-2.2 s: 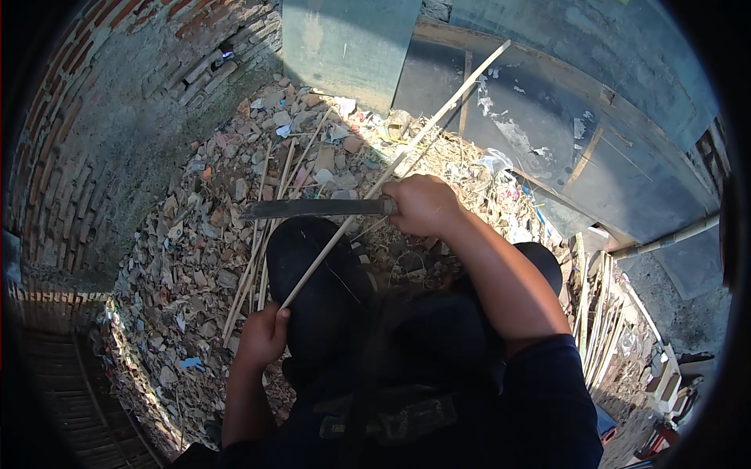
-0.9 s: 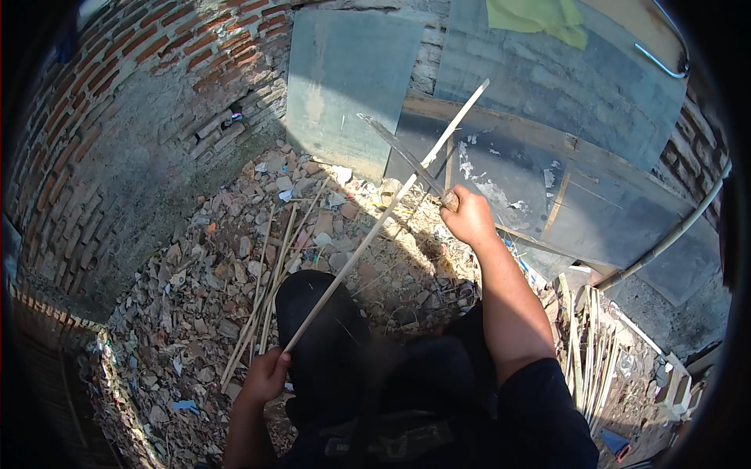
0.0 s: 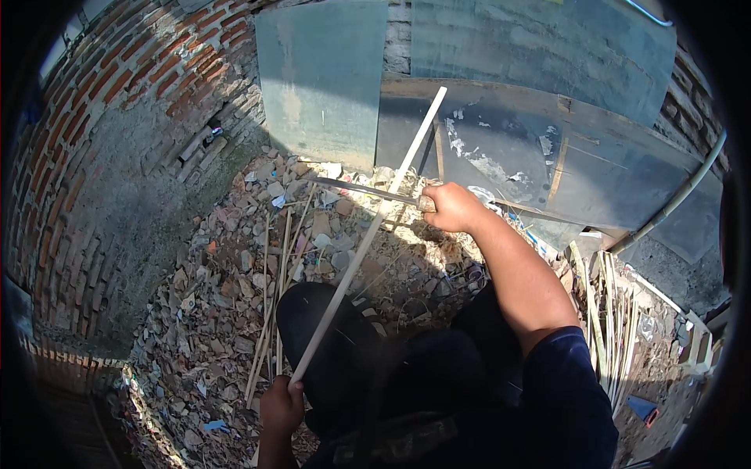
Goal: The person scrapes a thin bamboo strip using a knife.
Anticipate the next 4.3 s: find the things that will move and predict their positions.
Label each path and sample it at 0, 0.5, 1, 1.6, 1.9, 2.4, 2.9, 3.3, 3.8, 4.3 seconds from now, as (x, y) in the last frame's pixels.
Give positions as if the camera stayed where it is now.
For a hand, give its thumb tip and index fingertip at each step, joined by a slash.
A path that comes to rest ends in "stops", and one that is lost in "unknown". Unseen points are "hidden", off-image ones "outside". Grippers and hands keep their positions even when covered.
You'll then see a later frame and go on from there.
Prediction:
long knife with wooden handle: (378, 192) (366, 204) (356, 231) (352, 208) (350, 218) (387, 165) (350, 224) (349, 220) (345, 239) (350, 253)
long thin bamboo strip: (366, 240) (369, 246) (360, 244) (359, 241) (363, 249) (358, 240) (354, 244) (357, 244) (358, 253) (362, 261)
left hand: (298, 382)/(292, 387) (299, 383)/(288, 386) (300, 379)/(293, 388) (313, 384)/(299, 386) (305, 382)/(295, 390) (303, 380)/(295, 384) (310, 377)/(302, 384) stops
right hand: (432, 211)/(431, 198) (436, 219)/(430, 204) (422, 228)/(417, 214) (415, 227)/(409, 212) (417, 229)/(412, 217) (428, 204)/(428, 184) (416, 232)/(407, 216) (406, 237)/(404, 227) (408, 245)/(405, 234) (414, 237)/(410, 226)

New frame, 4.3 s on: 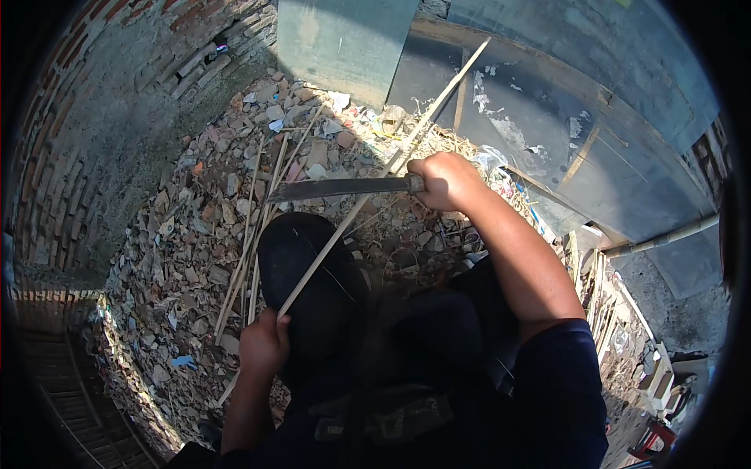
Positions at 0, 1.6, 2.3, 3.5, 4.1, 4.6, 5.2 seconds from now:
long knife with wooden handle: (352, 186) (428, 118) (377, 161) (405, 144) (414, 134) (410, 134) (394, 154)
long thin bamboo strip: (364, 198) (378, 191) (380, 197) (390, 188) (379, 185) (381, 189) (387, 191)
right hand: (427, 183)/(424, 170) (472, 157)/(469, 144) (444, 180)/(438, 166) (472, 171)/(466, 160) (477, 169)/(468, 157) (477, 165)/(466, 146) (469, 168)/(462, 150)

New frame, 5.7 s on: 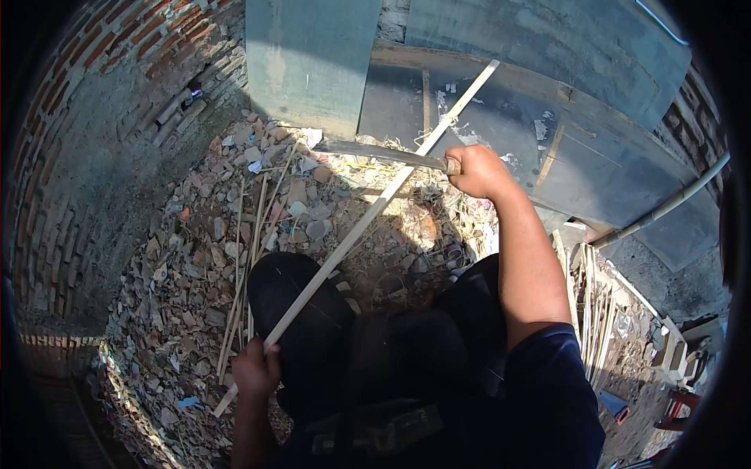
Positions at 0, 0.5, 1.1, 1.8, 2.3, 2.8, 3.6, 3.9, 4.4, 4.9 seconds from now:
long knife with wooden handle: (393, 155) (378, 160) (353, 189) (415, 124) (397, 140) (382, 146) (379, 153) (338, 200) (350, 174) (372, 148)
long thin bamboo strip: (367, 218) (350, 208) (344, 211) (355, 225) (356, 224) (353, 211) (346, 211) (334, 213) stops
left hand: (273, 346)/(262, 350) (255, 353)/(252, 362) (263, 356)/(258, 359) (263, 358)/(259, 358) (262, 357)/(256, 356) (264, 354)/(260, 361) (267, 350)/(264, 362) (272, 342)/(270, 357) (275, 344)/(268, 357) (273, 336)/(268, 349)
right hand: (456, 177)/(449, 163) (444, 180)/(437, 163) (428, 195)/(419, 179) (458, 166)/(456, 147) (448, 179)/(438, 159) (450, 177)/(443, 157) (439, 183)/(435, 162) (411, 211)/(401, 196) (414, 200)/(410, 188) (413, 192)/(411, 183)

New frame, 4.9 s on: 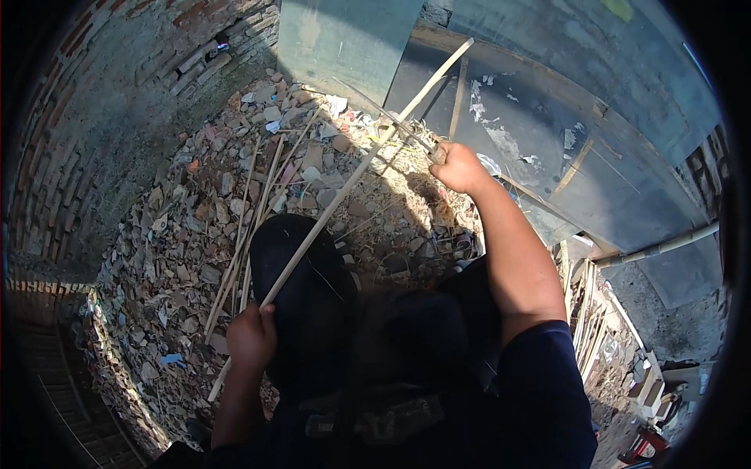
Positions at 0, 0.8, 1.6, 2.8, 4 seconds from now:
long knife with wooden handle: (397, 122) (329, 205) (339, 179) (380, 140) (348, 164)
long thin bamboo strip: (349, 186) (361, 199) (352, 195) (349, 192) (350, 184)
right hand: (432, 173)/(431, 164) (401, 207)/(399, 194) (408, 204)/(400, 188) (432, 181)/(431, 174) (416, 182)/(416, 168)

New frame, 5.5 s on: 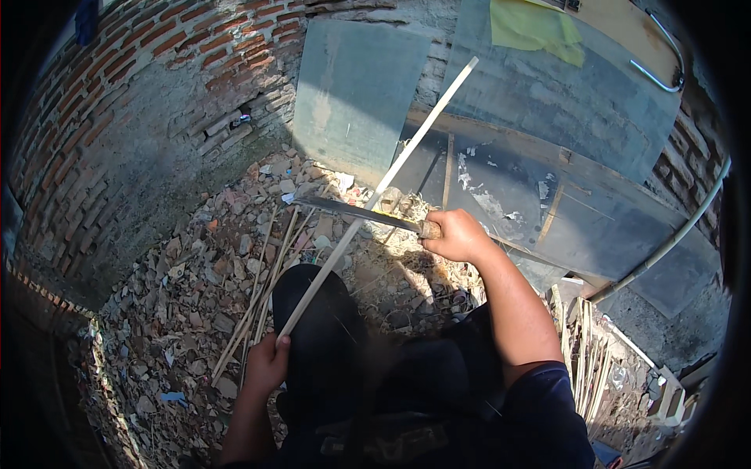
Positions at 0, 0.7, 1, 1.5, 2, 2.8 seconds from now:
long knife with wooden handle: (371, 216) (356, 243) (345, 249) (363, 215) (378, 212) (342, 251)
long thin bamboo strip: (366, 209) (361, 234) (362, 243) (358, 242) (356, 250) (362, 244)
right hand: (426, 243)/(431, 225) (413, 254)/(413, 240) (402, 261)/(404, 248) (411, 250)/(412, 242) (420, 243)/(418, 237) (391, 264)/(398, 259)

